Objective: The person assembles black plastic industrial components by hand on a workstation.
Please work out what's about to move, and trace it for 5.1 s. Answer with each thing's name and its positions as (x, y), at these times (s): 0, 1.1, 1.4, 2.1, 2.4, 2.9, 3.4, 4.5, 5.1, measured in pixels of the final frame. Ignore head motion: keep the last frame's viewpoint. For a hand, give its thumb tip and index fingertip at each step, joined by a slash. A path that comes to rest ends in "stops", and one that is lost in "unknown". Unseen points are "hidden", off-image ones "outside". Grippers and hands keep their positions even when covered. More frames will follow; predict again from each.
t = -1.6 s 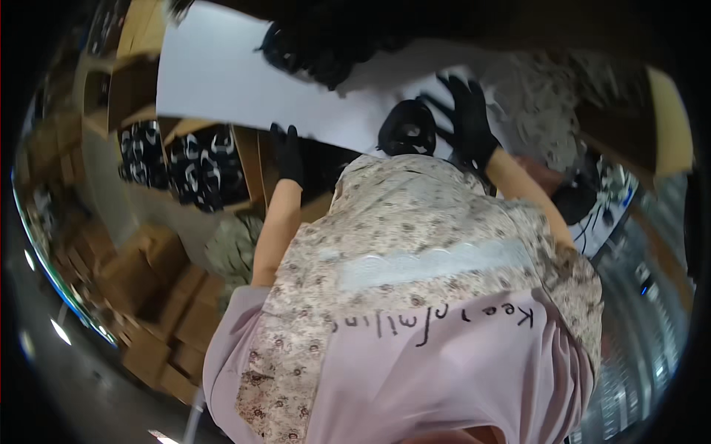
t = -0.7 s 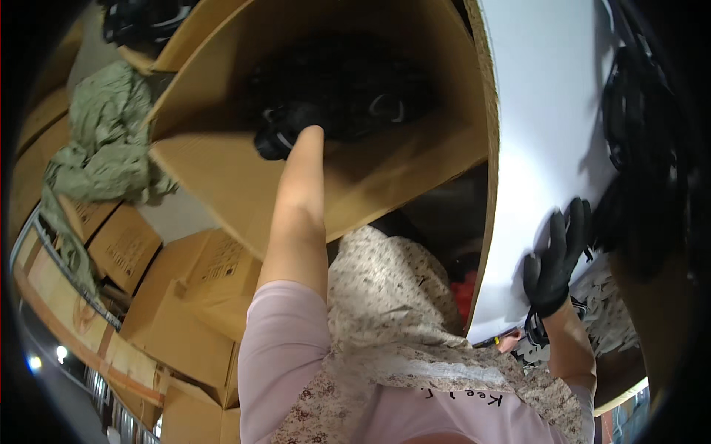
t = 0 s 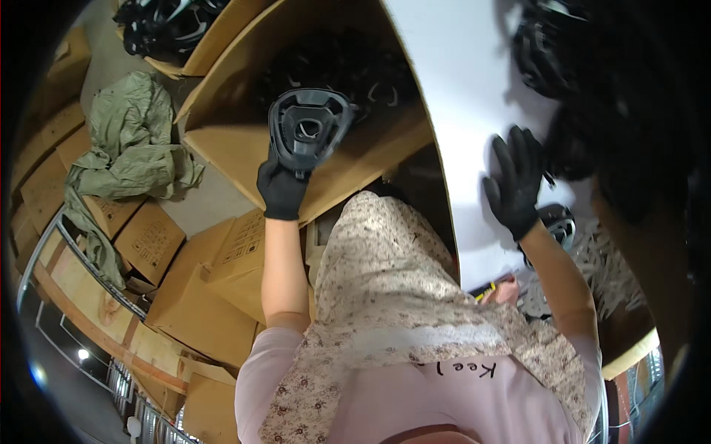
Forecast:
black plastic mask shell: (309, 128) (481, 160) stops
black pouch with strap: (487, 307) (487, 307) (487, 307) (487, 307) (487, 307) (489, 308) (482, 305) (461, 284) (463, 297)
right hand: (487, 175)/(496, 138) (637, 255)/(630, 250) (632, 251)/(622, 247) (538, 272)/(544, 284) (566, 288)/(560, 303) (530, 303)/(530, 302) (514, 327)/(515, 334) (494, 314)/(494, 312) (494, 325)/(491, 331)

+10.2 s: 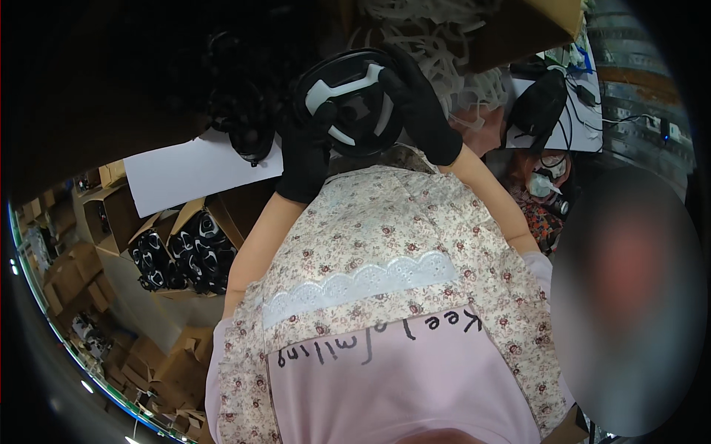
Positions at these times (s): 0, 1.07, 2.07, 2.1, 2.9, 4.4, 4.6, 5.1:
black plastic mask shell: (350, 102) (362, 125) (355, 143) (353, 144) (364, 145) (351, 146) (346, 126) (346, 132)
white plastic trim frame: (350, 102) (361, 123) (355, 144) (353, 145) (364, 146) (352, 149) (346, 128) (347, 137)
left hand: (332, 105)/(323, 83) (344, 124)/(325, 104) (346, 152)/(328, 121) (346, 152)/(329, 122) (338, 148)/(362, 122) (336, 142)/(337, 116) (322, 114)/(317, 90) (327, 134)/(324, 109)
right hand: (382, 74)/(382, 52) (383, 112)/(371, 70) (376, 115)/(371, 94) (376, 115)/(370, 95) (373, 116)/(373, 98) (354, 130)/(349, 112) (360, 108)/(356, 85) (344, 117)/(328, 92)

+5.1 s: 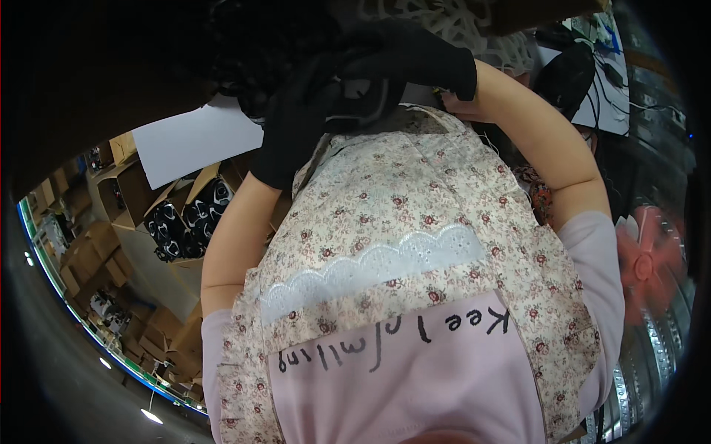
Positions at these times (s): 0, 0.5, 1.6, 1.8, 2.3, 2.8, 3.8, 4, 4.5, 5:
black plastic mask shell: (358, 87) (353, 91) (297, 165) (305, 180) hidden hidden hidden hidden hidden hidden
black plastic mask shell: hidden hidden (313, 84) (313, 84) (321, 87) (317, 74) (323, 72) (335, 63) (336, 60) (350, 54)
white plastic trim frame: (358, 91) (353, 95) (297, 165) (305, 182) hidden hidden hidden hidden hidden hidden
white plastic trim frame: hidden hidden hidden hidden hidden hidden hidden hidden (445, 2) (357, 60)
left hand: (336, 88)/(332, 63) (328, 89)/(327, 65) (299, 179)/(284, 159) (298, 177)/(291, 172) (306, 85)/(298, 75) (307, 88)/(312, 81) (302, 77)/(310, 68) (306, 73)/(313, 67) (313, 71)/(308, 59) (310, 62)/(317, 45)
right hand: (354, 70)/(336, 44) (341, 73)/(338, 63) (351, 125)/(339, 103) (387, 101)/(376, 88) (416, 58)/(425, 44) (423, 55)/(423, 44) (441, 2)/outside (448, 2)/outside (442, 10)/outside (387, 42)/(385, 18)

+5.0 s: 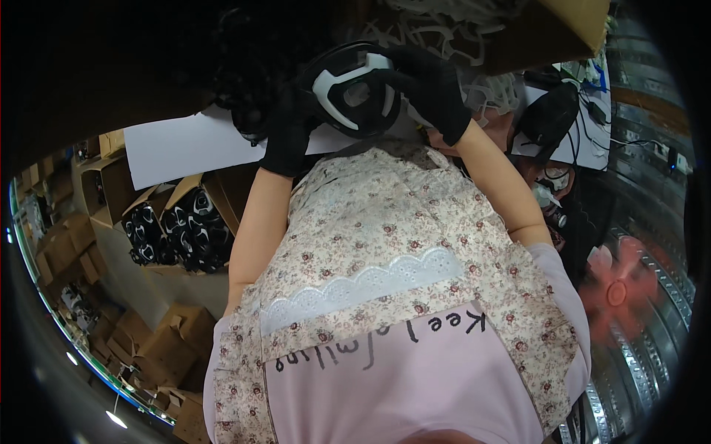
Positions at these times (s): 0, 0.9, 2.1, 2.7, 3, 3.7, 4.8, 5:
black plastic mask shell: (354, 91) (350, 110) (328, 111) (340, 135) (345, 132) (348, 131) (309, 135) (302, 143)
white plastic trim frame: (354, 91) (354, 112) (333, 113) (351, 132) (357, 130) (355, 126) (328, 135) (326, 140)
left hand: (310, 87)/(317, 70) (330, 92)/(321, 75) (304, 95)/(299, 72) (324, 129)/(324, 103) (323, 131)/(322, 107) (326, 116)/(327, 101) (298, 153)/(306, 131) (297, 160)/(301, 136)
right hand: (385, 77)/(386, 53) (378, 76)/(377, 63) (358, 92)/(350, 81) (330, 111)/(319, 80) (340, 109)/(329, 88) (338, 99)/(329, 84) (361, 107)/(349, 97) (358, 106)/(345, 107)

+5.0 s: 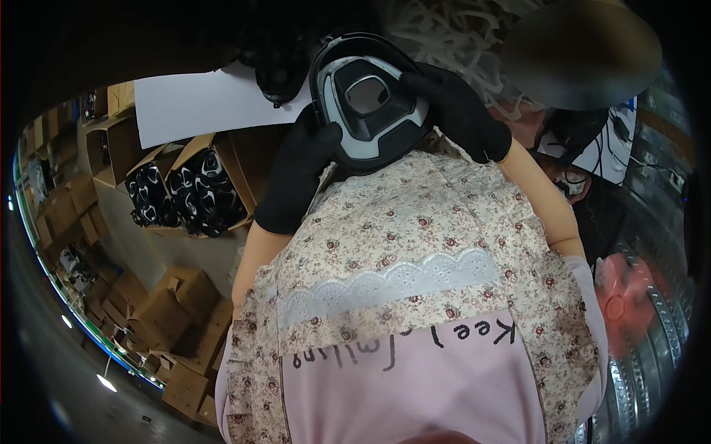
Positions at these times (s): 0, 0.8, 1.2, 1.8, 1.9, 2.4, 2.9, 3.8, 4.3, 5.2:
black plastic mask shell: (280, 78) (280, 78) (310, 77) (271, 83) stops
black plastic mask shell: (357, 32) (357, 32) (357, 32) (335, 66) (337, 62) (378, 37) (400, 69) (395, 78) (382, 127) (386, 122)
white plastic trim frame: hidden hidden hidden (483, 28) (473, 23) (375, 42) (385, 73) (385, 80) (380, 113) (382, 104)
left hand: (338, 125)/(341, 100) (292, 118)/(272, 107) (310, 81)/(311, 75) (318, 55)/(324, 50) (323, 51)/(326, 45) (354, 52)/(355, 36) (366, 63)/(362, 40) (363, 89)/(360, 62) (374, 108)/(379, 87) (354, 111)/(358, 75)
right hand: (408, 77)/(390, 77) (446, 81)/(438, 70) (450, 68)/(453, 51) (470, 42)/(475, 37) (464, 37)/(467, 34) (360, 74)/(363, 57) (423, 45)/(414, 34) (414, 64)/(428, 29) (390, 94)/(385, 79) (393, 77)/(382, 56)

